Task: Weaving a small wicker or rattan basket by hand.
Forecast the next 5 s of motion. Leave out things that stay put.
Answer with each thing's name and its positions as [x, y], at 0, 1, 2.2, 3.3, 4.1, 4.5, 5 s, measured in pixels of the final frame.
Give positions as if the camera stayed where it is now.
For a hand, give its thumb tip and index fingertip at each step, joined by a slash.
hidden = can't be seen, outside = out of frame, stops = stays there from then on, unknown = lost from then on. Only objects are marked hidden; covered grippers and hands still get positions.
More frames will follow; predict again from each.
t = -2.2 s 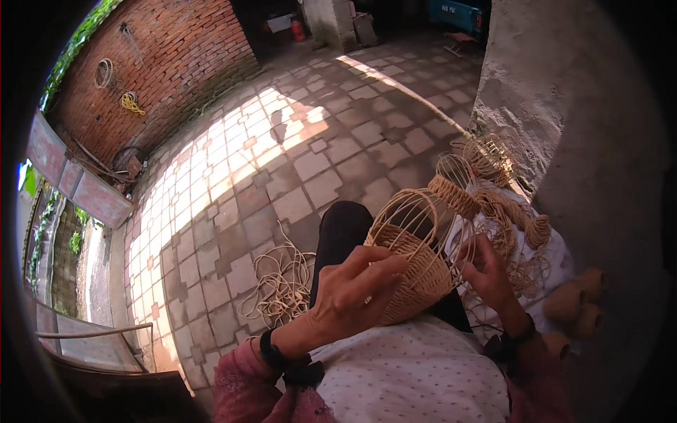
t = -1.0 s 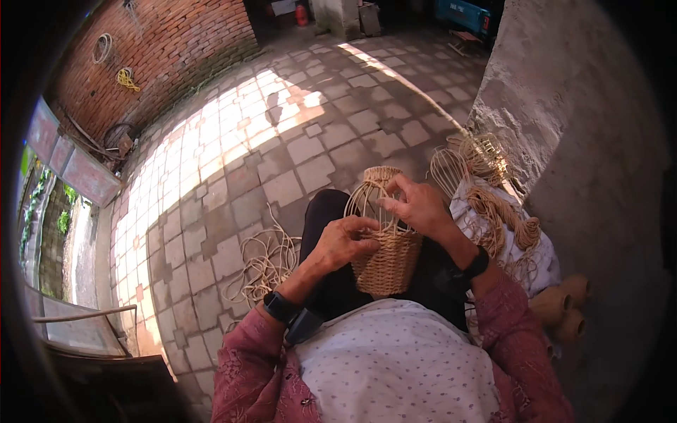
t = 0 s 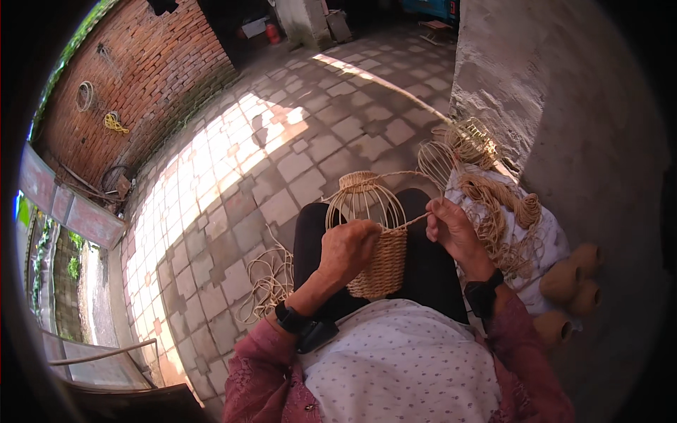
twisted tan weaving strand: [417, 219] [371, 212] [365, 200] [433, 236] [408, 201] [376, 169] [397, 197]
left hand: [375, 236]/[376, 231] [363, 242]/[363, 230] [355, 220]/[360, 221] [359, 222]/[363, 209] [370, 230]/[358, 233] [370, 230]/[356, 235] [383, 226]/[389, 209]
right hand: [432, 206]/[428, 213] [381, 214]/[379, 204] [383, 203]/[388, 200] [518, 238]/[513, 249] [403, 206]/[401, 205] [379, 213]/[381, 208] [410, 205]/[412, 206]

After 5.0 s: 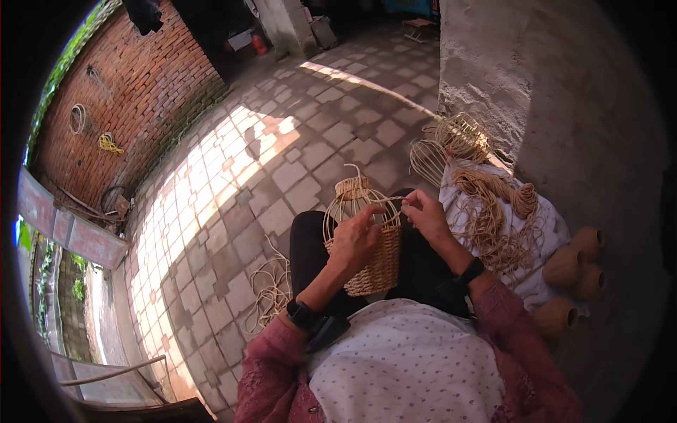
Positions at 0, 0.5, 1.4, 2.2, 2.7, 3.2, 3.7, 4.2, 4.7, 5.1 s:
twisted tan weaving strand: [389, 199] [362, 174] [415, 221] [412, 183] [364, 221] [375, 226] [372, 184] [367, 208] [384, 194] [364, 210]
left hand: [376, 228]/[381, 211] [347, 226]/[346, 216] [362, 225]/[367, 214] [333, 223]/[326, 215] [339, 224]/[340, 218] [348, 233]/[345, 219] [357, 230]/[354, 220] [352, 233]/[354, 224] [360, 229]/[358, 230] [349, 228]/[353, 239]
right hand: [402, 205]/[405, 207] [380, 213]/[385, 203] [436, 212]/[437, 201] [493, 146]/[490, 146] [378, 220]/[377, 212] [397, 224]/[389, 227] [360, 196]/[356, 197] [375, 217]/[375, 214] [393, 195]/[395, 193] [375, 206]/[377, 201]

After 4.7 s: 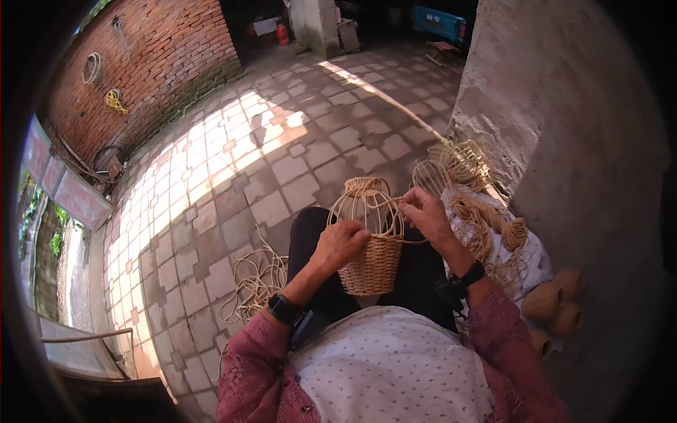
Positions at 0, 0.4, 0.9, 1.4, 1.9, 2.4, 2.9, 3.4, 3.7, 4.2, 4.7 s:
twisted tan weaving strand: [394, 203] [372, 215] [416, 233] [397, 223] [419, 243] [431, 246] [412, 240] [429, 243] [403, 232] [427, 256] [407, 242]
left hand: [366, 233]/[361, 234] [355, 231]/[356, 242] [350, 233]/[353, 243] [349, 232]/[352, 243] [351, 232]/[354, 242] [351, 232]/[351, 241] [349, 233]/[350, 243] [351, 230]/[352, 241] [351, 231]/[352, 242] [349, 231]/[353, 239] [344, 226]/[352, 242]
right hand: [402, 206]/[405, 205] [383, 214]/[386, 209] [458, 235]/[453, 227] [401, 225]/[404, 223] [409, 209]/[420, 188] [497, 268]/[500, 268] [421, 238]/[429, 243] [462, 235]/[468, 227] [404, 220]/[412, 226] [524, 301]/[527, 298] [419, 243]/[422, 243]

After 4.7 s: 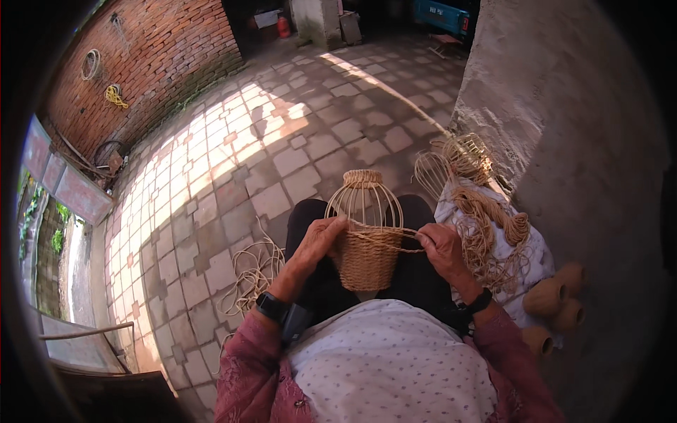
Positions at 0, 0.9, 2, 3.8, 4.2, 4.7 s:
twisted tan weaving strand: [407, 235] [420, 220] [376, 200] [412, 234] [427, 237] [405, 234]
left hand: [343, 218]/[351, 234] [356, 227]/[358, 234] [356, 227]/[352, 236] [347, 221]/[347, 211] [371, 226]/[379, 219] [357, 233]/[364, 223]
right hand: [419, 236]/[422, 236] [405, 220]/[391, 218] [385, 216]/[379, 213] [429, 222]/[425, 213] [473, 225]/[475, 225] [410, 236]/[412, 233]

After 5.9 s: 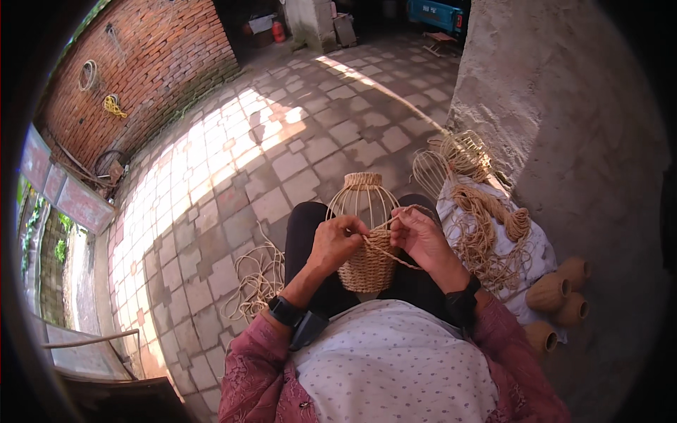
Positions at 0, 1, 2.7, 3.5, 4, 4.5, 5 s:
twisted tan weaving strand: [387, 250] [378, 248] [391, 266] [302, 223] [407, 219] [322, 215] [407, 219]
left hand: [356, 238]/[359, 234] [350, 232]/[355, 228] [348, 205]/[341, 197] [210, 221]/[196, 225] [372, 240]/[379, 223] [357, 227]/[359, 217] [350, 223]/[353, 219]
right hand: [404, 212]/[395, 215] [371, 223]/[373, 209] [400, 223]/[406, 219] [418, 224]/[423, 215] [442, 225]/[445, 225] [382, 210]/[381, 200] [432, 228]/[437, 223]

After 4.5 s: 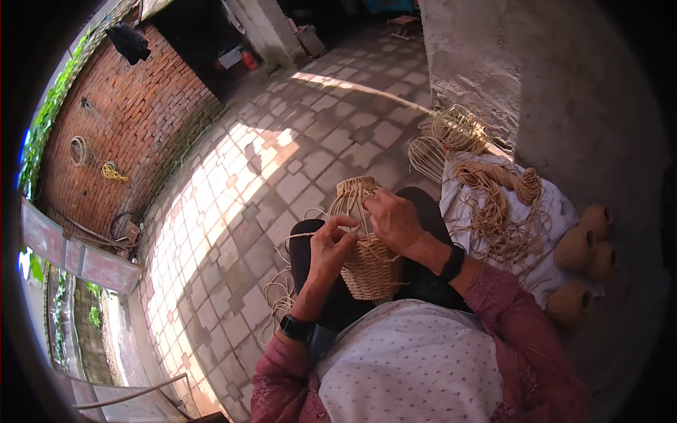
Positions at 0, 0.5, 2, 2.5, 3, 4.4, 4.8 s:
twisted tan weaving strand: [317, 233] [405, 214] [380, 199] [443, 229] [371, 206] [435, 223] [420, 228]
left hand: [353, 236]/[353, 226] [347, 233]/[349, 229] [349, 235]/[351, 233] [347, 237]/[351, 233] [340, 221]/[341, 219] [340, 231]/[341, 227] [330, 232]/[329, 222]
right hand: [374, 213]/[371, 204] [432, 216]/[435, 211] [389, 199]/[395, 183] [511, 249]/[515, 248] [384, 210]/[394, 211] [554, 266]/[557, 266] [442, 233]/[429, 240]

